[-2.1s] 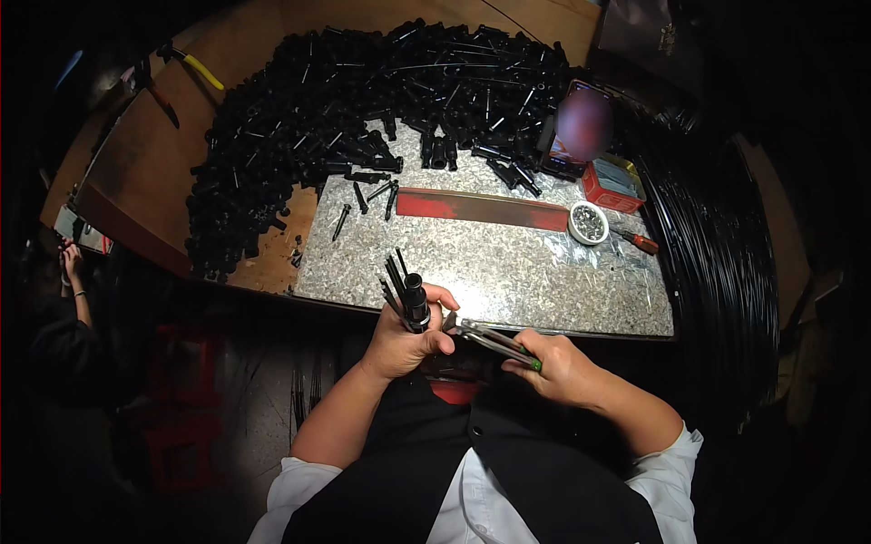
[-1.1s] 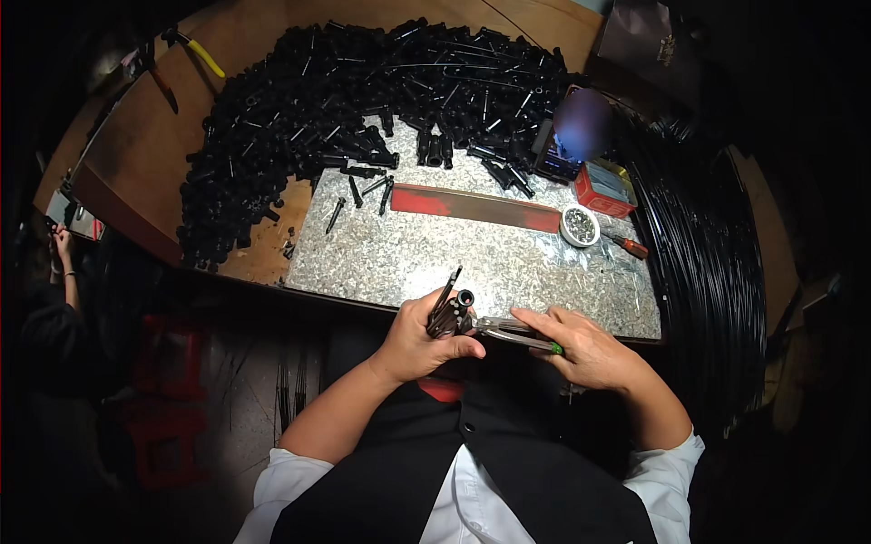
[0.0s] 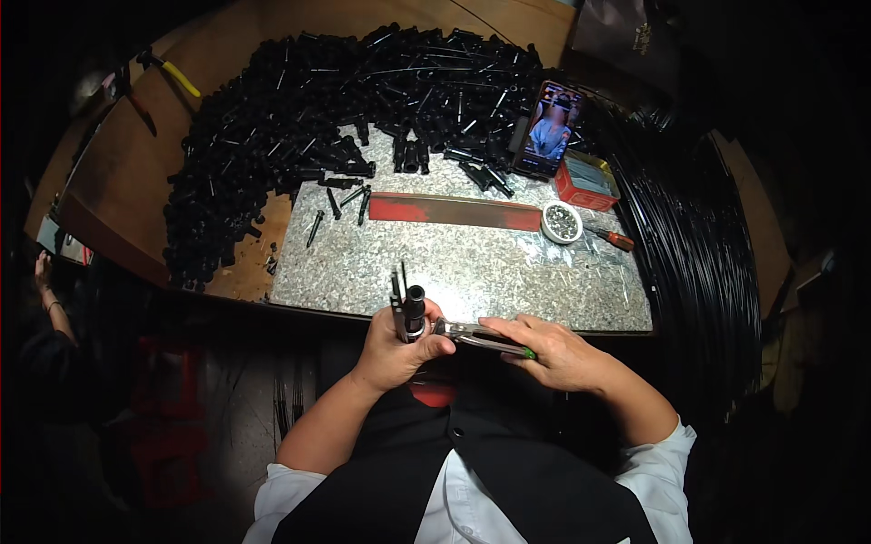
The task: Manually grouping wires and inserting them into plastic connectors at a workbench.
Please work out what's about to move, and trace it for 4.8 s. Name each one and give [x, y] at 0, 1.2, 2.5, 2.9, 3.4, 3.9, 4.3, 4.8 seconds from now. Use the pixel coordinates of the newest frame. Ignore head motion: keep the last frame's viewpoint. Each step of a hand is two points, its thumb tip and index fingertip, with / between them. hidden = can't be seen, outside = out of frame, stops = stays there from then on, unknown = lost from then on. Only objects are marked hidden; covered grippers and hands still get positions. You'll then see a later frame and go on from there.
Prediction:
green-handled pincers: [480, 337] [479, 340] [518, 207] [518, 202] [527, 197] [497, 269] [480, 261] [465, 291]
bundle of black wire ribs: [410, 313] [415, 314] [382, 320] [387, 320] [393, 322] [416, 337] [401, 332] [397, 324]
left hand: [456, 350]/[438, 321] [459, 356]/[443, 327] [436, 349]/[411, 316] [441, 349]/[417, 314] [447, 350]/[428, 306] [470, 369]/[452, 301] [457, 365]/[441, 302] [448, 361]/[423, 285]
right hand: [515, 361]/[486, 324] [507, 361]/[481, 322] [558, 225]/[556, 223] [558, 225]/[558, 221] [524, 233]/[526, 234] [465, 305]/[457, 306] [447, 303]/[446, 297] [430, 321]/[429, 316]

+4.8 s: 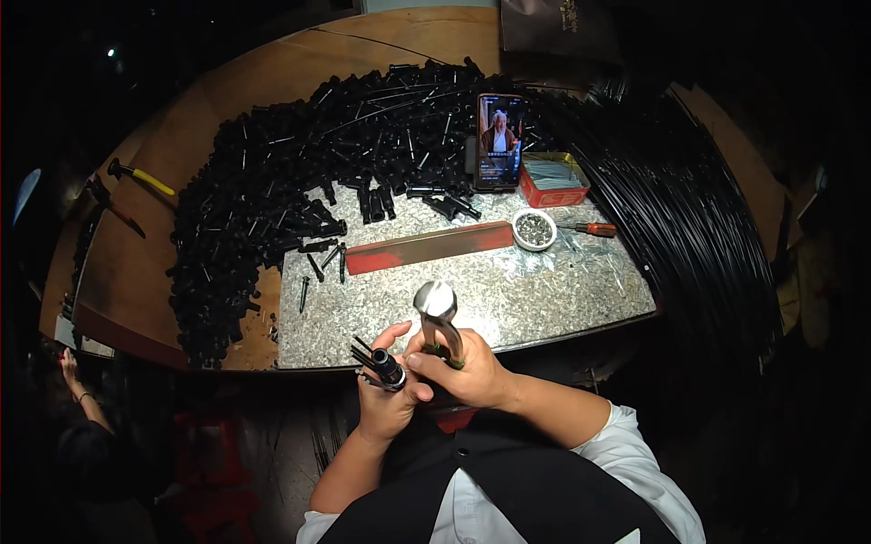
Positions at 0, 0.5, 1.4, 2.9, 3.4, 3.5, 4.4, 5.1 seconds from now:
green-handled pincers: [440, 326] [443, 339] [446, 348] [430, 386] [442, 376] [443, 375] [449, 377] [441, 375]
bundle of black wire ribs: [385, 369] [382, 368] [381, 370] [346, 384] [367, 377] [371, 376] [370, 379] [355, 373]
left hand: [435, 395]/[405, 327] [421, 396]/[399, 326] [418, 398]/[389, 330] [396, 406]/[395, 361] [418, 403]/[408, 358] [420, 402]/[411, 359] [430, 399]/[414, 370] [405, 400]/[397, 360]
right hand: [412, 361]/[413, 356] [410, 370]/[408, 367] [408, 372]/[408, 370] [496, 390]/[440, 351] [502, 384]/[452, 339] [500, 383]/[454, 338] [499, 371]/[458, 341] [497, 374]/[452, 341]

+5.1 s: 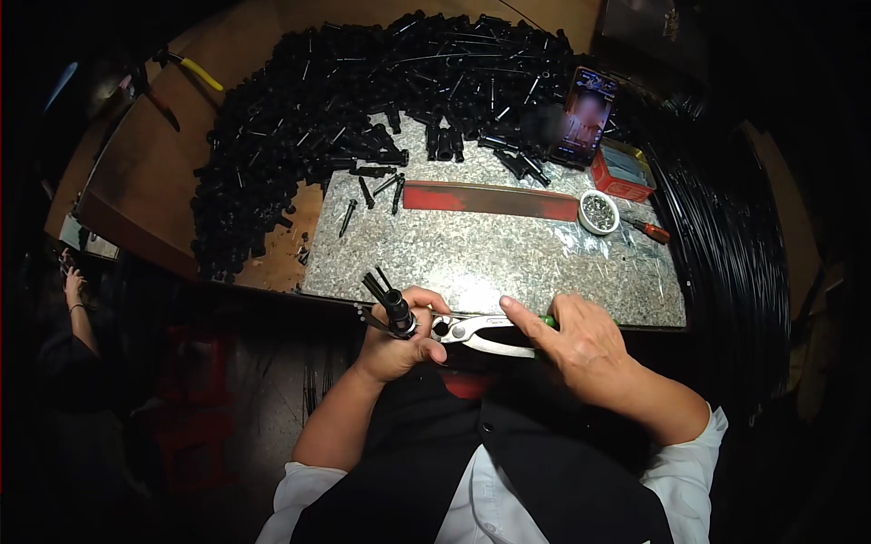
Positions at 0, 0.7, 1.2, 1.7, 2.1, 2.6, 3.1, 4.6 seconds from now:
green-handled pincers: [490, 335] [497, 343] [548, 272] [626, 287] stops
bundle of black wire ribs: [393, 313] [392, 323] [324, 293] [426, 324] [625, 364] [468, 323] [496, 340] [520, 293]
left hand: [445, 354]/[441, 309] [444, 334]/[439, 328] [279, 301]/[355, 269] [248, 274]/[327, 261] [378, 318]/[507, 331] [484, 308]/[451, 227] [500, 305]/[499, 283] [505, 261]/[503, 251]
right hand: [542, 346]/[512, 301] [527, 355]/[497, 317] [525, 307]/[532, 249] [474, 394]/[459, 363] [717, 406]/[644, 359] [464, 370]/[489, 357] [475, 393]/[477, 357] [495, 300]/[516, 296]

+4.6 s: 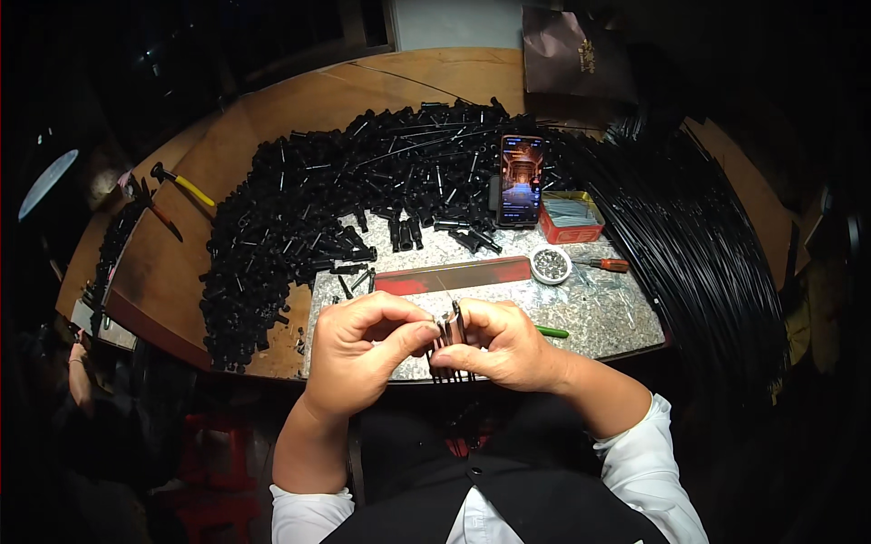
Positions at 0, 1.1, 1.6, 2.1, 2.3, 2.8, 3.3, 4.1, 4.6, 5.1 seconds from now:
bundle of black wire ribs: [450, 354] [459, 345] [443, 353] [435, 351] [434, 351] [432, 349] [431, 350] [427, 354] [423, 363] [431, 366]
black plastic connector: hidden hidden [361, 292] [393, 307] [394, 307] [396, 308] [396, 307] [403, 316] [407, 328] [416, 332]
left hand: [429, 332]/[426, 325] [271, 326]/[267, 323] [363, 307]/[359, 285] [402, 318]/[396, 291] [400, 320]/[399, 291] [394, 329]/[399, 295] [400, 324]/[399, 296] [392, 330]/[399, 305] [397, 340]/[414, 308] [410, 354]/[421, 285]
right hand: [434, 362]/[454, 356] [457, 324]/[455, 306] [430, 339]/[448, 333] [423, 338]/[426, 329] [425, 343]/[409, 319] [417, 340]/[422, 330] [414, 341]/[417, 333] [419, 345]/[419, 352] [419, 350]/[416, 359] [427, 365]/[429, 371]

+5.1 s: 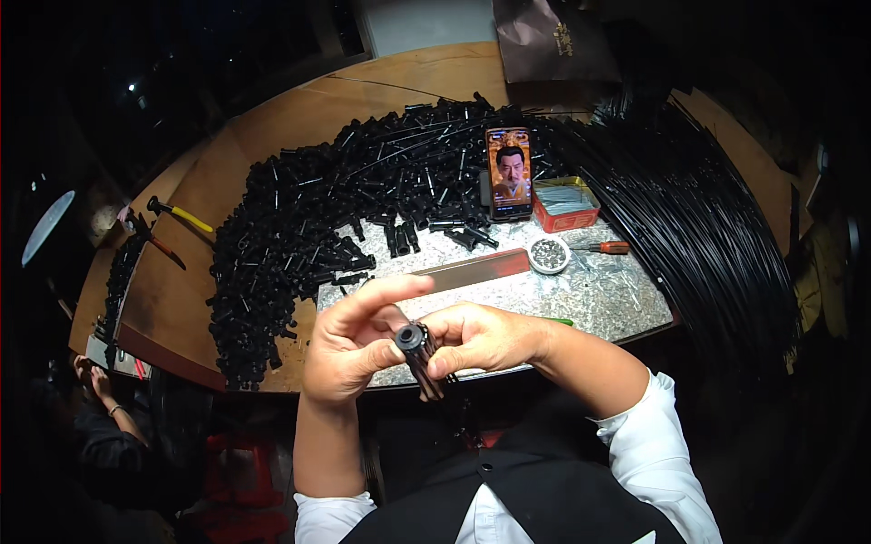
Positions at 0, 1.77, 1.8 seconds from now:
bundle of black wire ribs: [427, 370] [392, 381] [392, 381]
black plastic connector: [410, 337] [383, 366] [384, 367]
left hand: [404, 360]/[409, 291] [396, 374]/[380, 357] [396, 374]/[380, 358]
right hand: [424, 369]/[429, 374] [395, 385]/[416, 377] [396, 385]/[416, 378]

